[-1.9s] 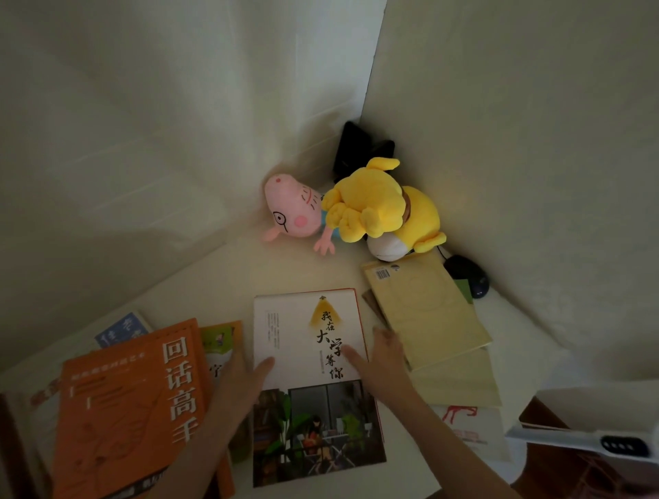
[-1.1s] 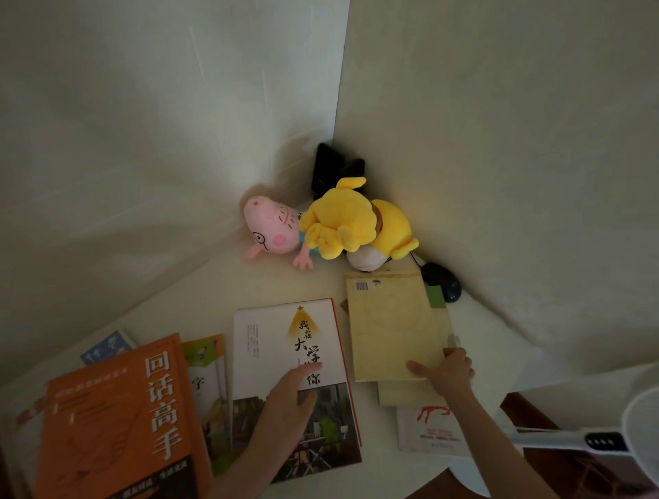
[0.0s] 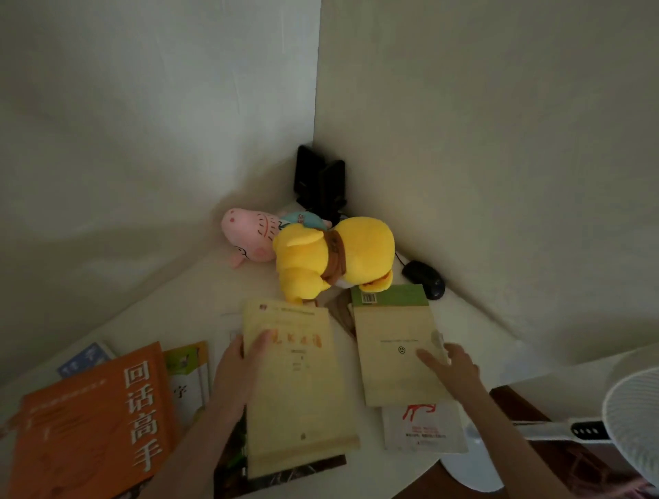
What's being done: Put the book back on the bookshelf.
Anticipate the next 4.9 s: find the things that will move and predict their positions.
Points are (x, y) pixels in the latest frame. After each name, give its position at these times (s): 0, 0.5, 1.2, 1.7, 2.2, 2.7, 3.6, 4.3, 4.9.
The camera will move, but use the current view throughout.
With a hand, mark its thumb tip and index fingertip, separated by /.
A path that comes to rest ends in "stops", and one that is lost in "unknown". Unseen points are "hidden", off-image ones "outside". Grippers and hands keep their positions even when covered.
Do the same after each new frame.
pale yellow textbook: (297, 383) (294, 388) (275, 342) (279, 340) (270, 313) (270, 313) (270, 313) (270, 313) (280, 305)
cream and green book: (399, 345) (412, 350) (301, 424) (305, 437) (290, 397) (289, 389) (289, 395) (240, 403) (259, 323)
white book with red deer, paired with a cream book: (422, 424) (422, 424) (422, 424) (422, 424) (422, 424) (419, 390) (400, 363) (300, 406) (273, 410)
left hand: (272, 323)/(273, 330) (264, 363)/(259, 359) (228, 339)/(258, 358) (271, 367)/(256, 362) (252, 359)/(251, 363) (244, 354)/(241, 364) (240, 355)/(241, 366) (231, 344)/(231, 352) (269, 370)/(233, 349)
right hand: (419, 346)/(439, 349) (433, 367)/(460, 359) (375, 401)/(366, 377) (321, 381)/(337, 385) (335, 332)/(350, 332) (417, 376)/(450, 374) (406, 348)/(420, 353) (311, 389)/(330, 376) (293, 406)/(320, 340)

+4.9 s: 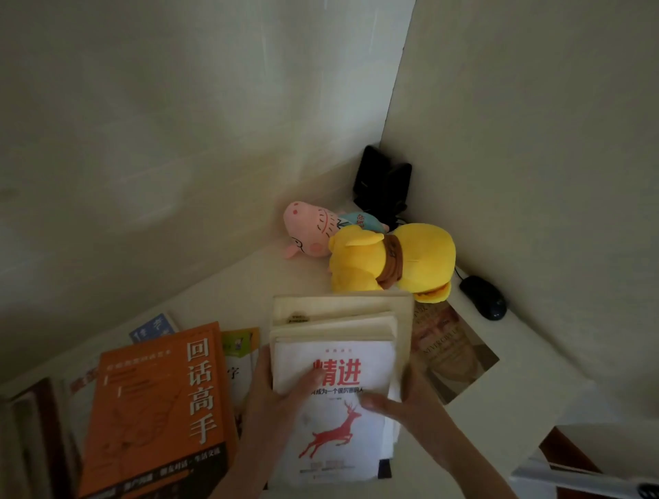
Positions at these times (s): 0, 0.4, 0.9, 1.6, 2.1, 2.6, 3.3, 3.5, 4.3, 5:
pale yellow textbook: (345, 305) (354, 341) (352, 310) (312, 312) (309, 311) (321, 318) stops
cream and green book: (324, 320) (349, 363) (340, 325) (262, 400) (190, 470) (72, 425) stops
white book with red deer, paired with a cream book: (333, 409) (334, 395) (336, 383) (311, 406) (310, 401) (314, 391) stops
orange and black books: (154, 414) (154, 414) (154, 414) (154, 414) (154, 414) (154, 414) (156, 432) (152, 424) (133, 426) (139, 427)
left hand: (335, 369)/(299, 342) (341, 397)/(294, 334) (342, 387)/(296, 328) (312, 377)/(289, 356) (303, 378)/(287, 353) (181, 368)/(155, 339) (130, 395)/(110, 394) (132, 393)/(102, 382) (93, 387)/(74, 385) (91, 390)/(82, 389)
right hand: (353, 409)/(379, 346) (340, 413)/(362, 368) (345, 383)/(389, 336) (325, 407)/(335, 390) (317, 415)/(338, 391) (258, 382)/(281, 327) (185, 399)/(214, 378) (188, 396)/(216, 368) (233, 358)/(254, 342) (236, 321)/(241, 315)

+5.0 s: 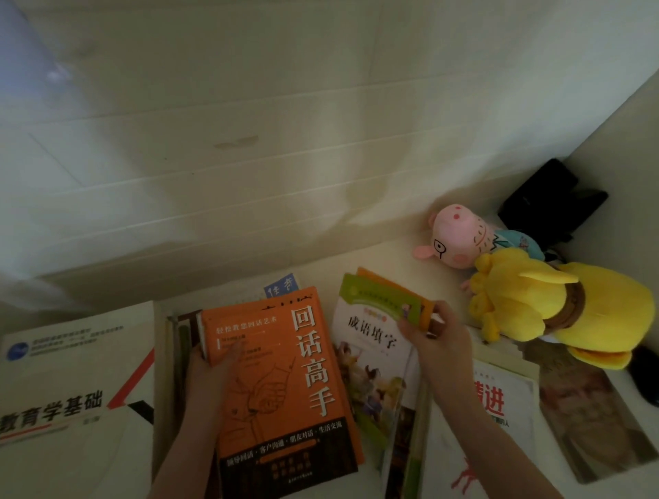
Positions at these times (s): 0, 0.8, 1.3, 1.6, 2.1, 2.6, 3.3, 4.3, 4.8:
orange and black books: (278, 391) (276, 380) (276, 380) (276, 380) (340, 394) (332, 397) (284, 392) stops
bunch of children's books with green illustrated cover: (378, 360) (394, 382) (398, 383) (382, 415) (271, 386) (259, 383) (326, 356) (56, 440) hidden
left hand: (240, 339)/(230, 334) (363, 326)/(361, 317) (344, 316)/(364, 328) (368, 374)/(364, 351) (245, 357)/(241, 338) (222, 354)/(221, 340) (291, 381)/(276, 340) unknown
right hand: (395, 323)/(402, 319) (451, 325)/(442, 303) (474, 318)/(471, 298) (446, 337)/(446, 322) (329, 357)/(356, 345) (322, 376)/(335, 368) (324, 376)/(329, 339) outside unknown

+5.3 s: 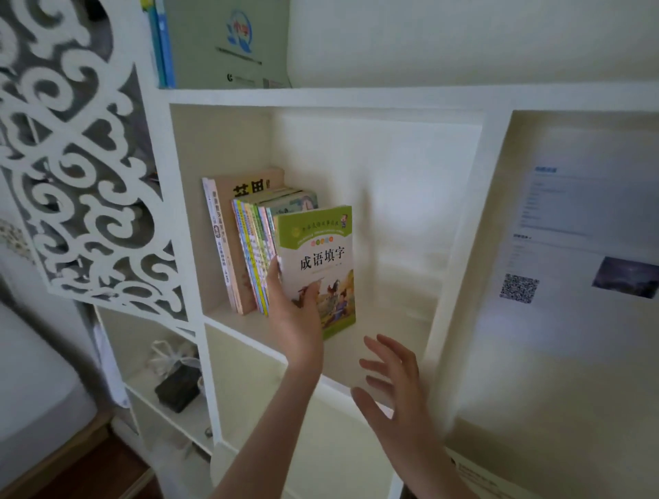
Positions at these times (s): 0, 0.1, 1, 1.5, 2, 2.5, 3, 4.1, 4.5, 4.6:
bunch of children's books with green illustrated cover: (318, 273) (314, 265) (344, 300) stops
left hand: (312, 284)/(272, 257) (310, 279)/(275, 255) (322, 325)/(323, 300) outside outside outside outside outside outside outside
right hand: (349, 388)/(359, 339) (352, 392)/(360, 344) (354, 384)/(366, 341) outside outside outside outside outside outside outside

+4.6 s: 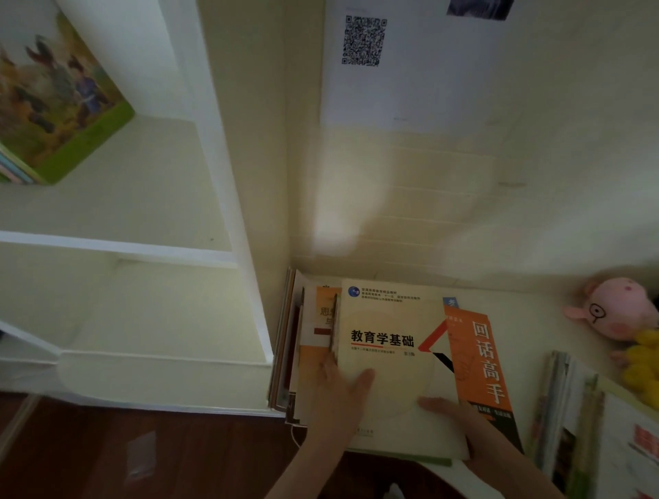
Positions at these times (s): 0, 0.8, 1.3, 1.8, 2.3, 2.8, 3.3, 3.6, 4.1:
stack of textbooks with cream cover and red-black chevron: (397, 365) (405, 365) (429, 367) (560, 339) (587, 359) (574, 348) (577, 349) (570, 349) (565, 353)
left hand: (377, 367)/(349, 355) (361, 357)/(355, 350) (393, 359)/(372, 348) (496, 375)/(452, 306) (507, 387)/(475, 308) (480, 378)/(464, 313) (523, 362)/(476, 290) (510, 367)/(470, 295) (503, 380)/(466, 329)
right hand: (416, 407)/(419, 386) (418, 388)/(419, 380) (432, 399)/(437, 364) (521, 393)/(524, 357) (525, 408)/(522, 370) (528, 396)/(514, 364) (534, 377)/(535, 349) (529, 385)/(528, 359) (520, 404)/(515, 377)

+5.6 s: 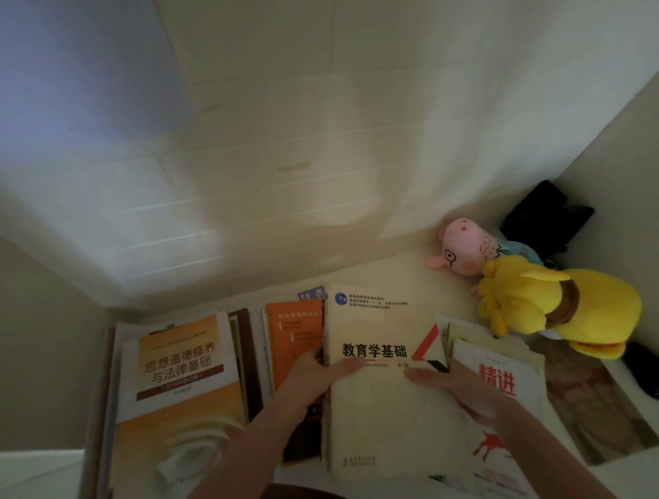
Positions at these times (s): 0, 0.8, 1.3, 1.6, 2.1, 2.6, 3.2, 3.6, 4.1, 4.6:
stack of textbooks with cream cover and red-black chevron: (388, 376) (356, 400) (342, 392) (349, 384) (393, 371) (367, 374) (340, 362) (337, 363) (326, 362) (326, 362)
left hand: (365, 358)/(351, 348) (336, 386)/(323, 382) (325, 377)/(313, 380) (327, 364)/(319, 365) (323, 322)/(332, 336) (275, 336)/(274, 322) (267, 336)/(292, 348) (259, 337)/(274, 349) (147, 403)/(118, 384) (158, 399)/(136, 404)
right hand: (406, 378)/(400, 362) (402, 400)/(411, 344) (386, 394)/(394, 340) (389, 383)/(397, 335) (405, 367)/(402, 355) (380, 372)/(381, 348) (352, 359)/(356, 338) (342, 358)/(381, 302) (208, 392)/(225, 325) (186, 434)/(239, 358)

